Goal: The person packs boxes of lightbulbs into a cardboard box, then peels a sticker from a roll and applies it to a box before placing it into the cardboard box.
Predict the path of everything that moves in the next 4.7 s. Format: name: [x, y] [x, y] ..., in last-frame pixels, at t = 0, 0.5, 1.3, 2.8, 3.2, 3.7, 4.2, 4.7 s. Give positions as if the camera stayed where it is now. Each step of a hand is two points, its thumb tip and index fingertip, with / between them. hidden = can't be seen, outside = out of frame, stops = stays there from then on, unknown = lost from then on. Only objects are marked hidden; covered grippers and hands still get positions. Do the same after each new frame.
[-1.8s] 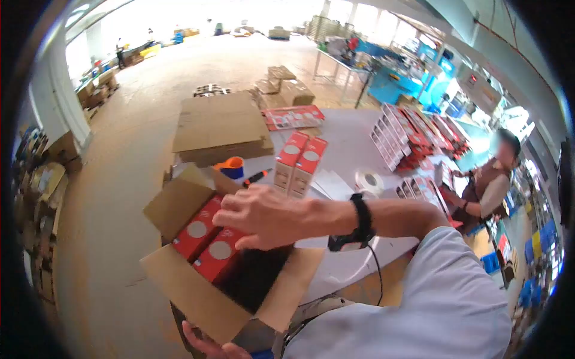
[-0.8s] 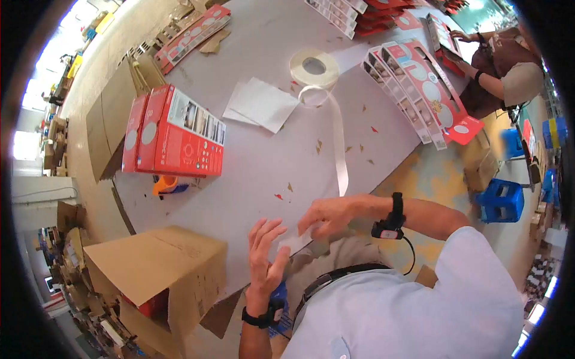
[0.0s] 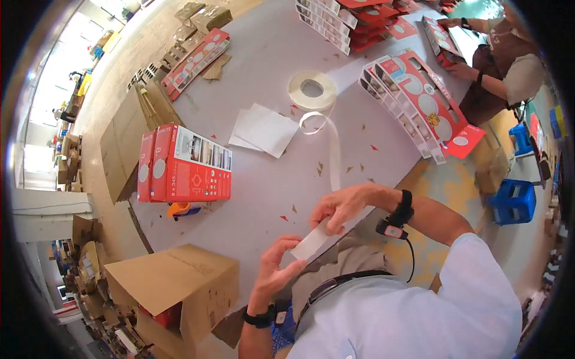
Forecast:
white sticker roll with trailing strip: [334, 166] [326, 164] [320, 181] [324, 187] [324, 183] [323, 185] stops
left hand: [303, 262]/[303, 248] [277, 256]/[276, 250] [274, 258]/[273, 253] [279, 257]/[279, 253] [283, 258]/[281, 253] [287, 260]/[281, 256] [290, 267]/[286, 262] [280, 263]/[281, 259]
right hand: [334, 235]/[327, 239] [305, 245]/[306, 246] [282, 233]/[283, 242] [298, 246]/[301, 244] [296, 256]/[293, 252] [296, 260]/[298, 257] [299, 263]/[301, 259] [303, 248]/[302, 249]

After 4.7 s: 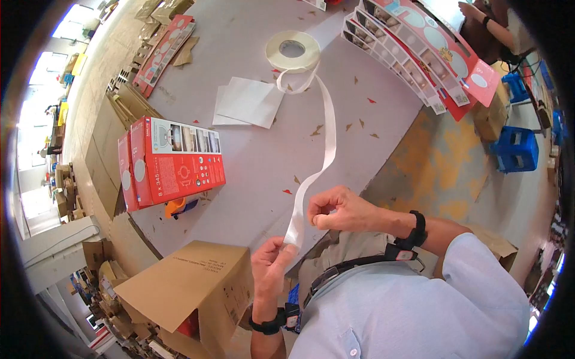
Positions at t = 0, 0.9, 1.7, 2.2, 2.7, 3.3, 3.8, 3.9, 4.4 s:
white sticker roll with trailing strip: [330, 151] [325, 149] [327, 154] [322, 154] [319, 149] [312, 146] stops
small clear sticker: hidden hidden hidden [296, 230] [285, 220] [280, 217] [278, 224] [279, 228] [282, 230]
left hand: [292, 246]/[293, 241] [297, 241]/[293, 237] [296, 252]/[296, 248] [285, 251]/[289, 247] [286, 256]/[290, 251] [284, 242]/[268, 226] [288, 240]/[282, 232] [287, 239]/[279, 229] [289, 236]/[278, 227]
right hand: [316, 225]/[315, 225] [309, 236]/[308, 234] [309, 244]/[308, 244] [307, 233]/[305, 237] [288, 209]/[283, 208] [283, 209]/[280, 208] [278, 210]/[273, 206] stops

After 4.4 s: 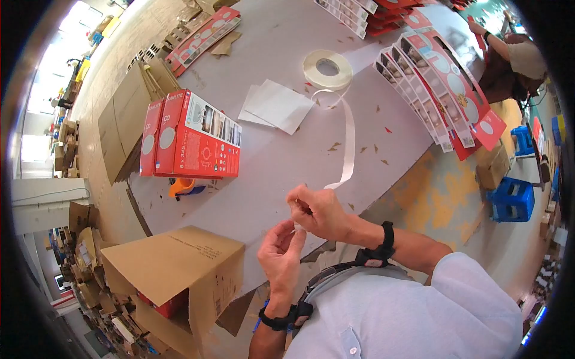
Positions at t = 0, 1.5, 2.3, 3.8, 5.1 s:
red lightbulb box: [199, 136] [199, 136] [199, 136] [199, 136] [217, 135]
small clear sticker: [296, 224] [286, 216] [287, 203] [279, 219] hidden
left hand: [301, 231]/[291, 221] [281, 225]/[282, 227] [261, 229]/[265, 230] [271, 225]/[273, 224] [217, 163]/[185, 154]
right hand: [294, 206]/[292, 201] [290, 204]/[290, 198] [296, 201]/[295, 201] [287, 222]/[285, 220] [378, 183]/[379, 182]

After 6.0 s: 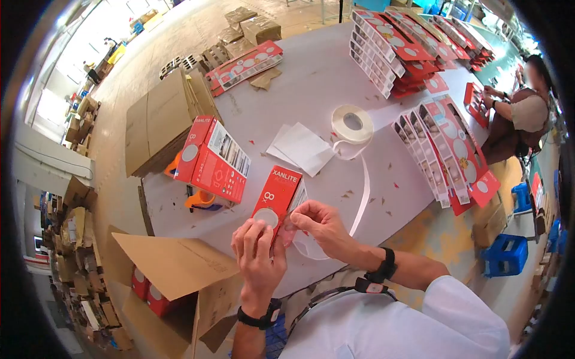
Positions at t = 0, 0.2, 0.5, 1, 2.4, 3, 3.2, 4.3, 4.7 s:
red lightbulb box: [277, 203] [278, 204] [279, 204] [278, 204] [283, 203] [278, 216] [276, 232] [117, 336] [145, 332]
left hand: [278, 237]/[272, 230] [279, 236]/[273, 231] [279, 236]/[276, 229] [279, 237]/[281, 221] [280, 229]/[279, 220] [284, 237]/[279, 229] [281, 268]/[271, 259] [178, 351]/[157, 344] [180, 350]/[157, 344]
right hand: [295, 216]/[292, 219] [293, 217]/[290, 219] [293, 216]/[290, 219] [292, 214]/[289, 218] [308, 216]/[312, 212] [294, 220]/[261, 198] [299, 228]/[271, 205] [121, 346]/[70, 298] [161, 318]/[138, 309]

